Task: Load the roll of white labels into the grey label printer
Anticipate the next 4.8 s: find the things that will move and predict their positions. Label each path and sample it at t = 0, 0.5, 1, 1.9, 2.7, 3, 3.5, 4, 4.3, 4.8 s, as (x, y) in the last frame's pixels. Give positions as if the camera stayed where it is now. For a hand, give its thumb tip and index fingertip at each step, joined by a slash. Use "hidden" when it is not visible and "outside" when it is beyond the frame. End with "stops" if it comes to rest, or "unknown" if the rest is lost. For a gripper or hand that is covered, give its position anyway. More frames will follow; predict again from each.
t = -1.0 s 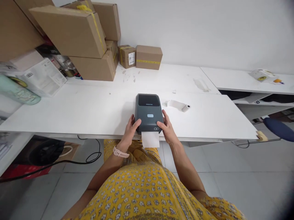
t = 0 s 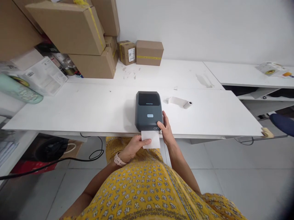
grey label printer: (149, 111) (148, 110) (149, 110) (148, 101) (150, 98) stops
large white label roll: (147, 106) (147, 106) (147, 106) (147, 106) (147, 106) (147, 105) (180, 110) stops
small white paper roll: (187, 105) (187, 105) (187, 105) (187, 105) (187, 105) (187, 105) (187, 105) (190, 103) (217, 92) (143, 110)
left hand: (153, 140)/(154, 139) (142, 135)/(140, 142) (132, 116)/(135, 108) (135, 102)/(134, 98) (137, 111)/(136, 104) stops
right hand: (157, 121)/(163, 110) (150, 122)/(147, 116) (171, 117)/(165, 108) (172, 70)/(167, 62) (146, 111)/(143, 101) (148, 113)/(140, 99) (178, 113)/(177, 103) (185, 103)/(188, 101) (221, 96)/(202, 88) (143, 110)/(137, 106)

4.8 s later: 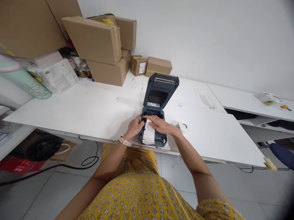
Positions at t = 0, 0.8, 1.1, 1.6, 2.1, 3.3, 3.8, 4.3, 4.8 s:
grey label printer: (156, 111) (156, 110) (156, 110) (156, 110) (156, 109) (157, 109) (156, 109) (156, 111) (155, 125)
left hand: (143, 121)/(142, 115) (146, 121)/(145, 113) (147, 121)/(145, 113) (147, 121)/(146, 113) (148, 121)/(145, 113) (150, 121)/(146, 113) (150, 121)/(146, 113) (149, 126)/(142, 116) (146, 127)/(140, 118)
right hand: (149, 122)/(143, 117) (150, 126)/(146, 122) (150, 132)/(147, 123) (149, 142)/(146, 134) (149, 144)/(146, 136) (149, 147)/(146, 137) (148, 148)/(146, 137) (193, 75)/(177, 76) (164, 131)/(170, 121)

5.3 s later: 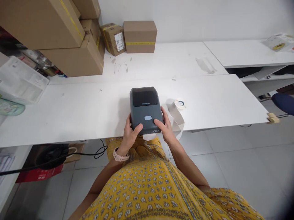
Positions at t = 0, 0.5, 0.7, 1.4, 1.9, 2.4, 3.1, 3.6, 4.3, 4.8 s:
grey label printer: (146, 111) (146, 113) (147, 112) (145, 112) (145, 108) (145, 97) stops
small white paper roll: (145, 113) (145, 113) (145, 113) (145, 113) (145, 113) (145, 113) (145, 113) (173, 93) (182, 88) (177, 92)
left hand: (142, 123)/(135, 111) (155, 139)/(160, 148) (156, 135)/(160, 141) (127, 127)/(129, 123) (129, 110)/(129, 103) (138, 109)/(131, 99) (137, 110)/(131, 100) (135, 111)/(129, 98) stops
right hand: (155, 120)/(161, 107) (156, 119)/(160, 107) (156, 119)/(160, 107) (150, 126)/(148, 120) (167, 96)/(168, 75) (159, 52)/(167, 39) (144, 115)/(141, 114) (179, 97)/(166, 88) (177, 90)/(180, 86) (180, 114)/(182, 100)

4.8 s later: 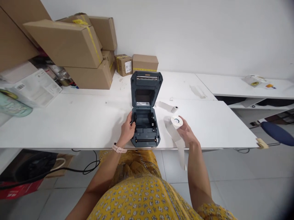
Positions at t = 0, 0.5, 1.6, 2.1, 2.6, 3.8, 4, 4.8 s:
grey label printer: (145, 111) (145, 112) (144, 112) (147, 110) (144, 110) (145, 111) (145, 112) (145, 126)
large white label roll: (176, 123) (154, 122) (142, 122) stops
left hand: (134, 123)/(132, 111) (134, 123)/(131, 112) (133, 122)/(131, 111) (134, 122)/(131, 112) (134, 122)/(132, 112) (143, 136)/(142, 129) (143, 137)/(138, 123) (141, 145)/(125, 128)
right hand: (176, 130)/(177, 118) (158, 134)/(150, 117) (140, 139)/(136, 128) (137, 149)/(134, 135) (137, 149)/(134, 136) (167, 96)/(167, 88) (167, 77)/(158, 74) (154, 138)/(156, 127)

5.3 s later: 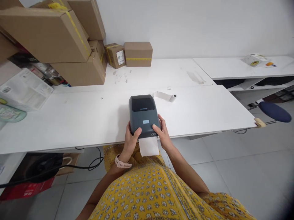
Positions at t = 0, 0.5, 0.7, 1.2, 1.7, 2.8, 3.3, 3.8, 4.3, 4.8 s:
grey label printer: (144, 116) (144, 116) (144, 117) (144, 118) (143, 117) (142, 109) (142, 103) stops
large white label roll: (142, 112) (142, 112) (142, 112) (142, 112) (142, 112) (142, 112) (142, 112) (142, 112) (174, 105) (172, 110)
left hand: (140, 127)/(133, 119) (139, 132)/(132, 122) (143, 144)/(141, 143) (150, 149)/(149, 151) (126, 128)/(127, 122) (128, 114)/(128, 109) (133, 117)/(131, 112) stops
right hand: (154, 124)/(158, 115) (154, 125)/(158, 115) (155, 125)/(158, 115) (153, 127)/(153, 117) (148, 130)/(145, 123) (163, 80)/(158, 65) (152, 60)/(157, 47) (140, 119)/(135, 108) (174, 112)/(173, 98) (176, 100)/(177, 95)

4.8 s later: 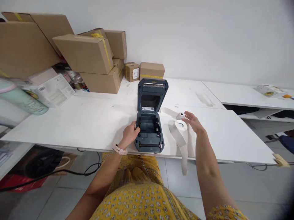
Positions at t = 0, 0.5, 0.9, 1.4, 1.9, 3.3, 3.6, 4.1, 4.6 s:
small white paper roll: (180, 116) (201, 118) (148, 130) (147, 130) (146, 130) (148, 130) stops
right hand: (182, 119)/(185, 114) (208, 108)/(190, 108) (146, 133)/(139, 123) (144, 131)/(141, 129) (145, 133)/(143, 134) (146, 149)/(143, 142) (147, 151)/(144, 144) (149, 151)/(144, 144) (150, 152)/(145, 145)

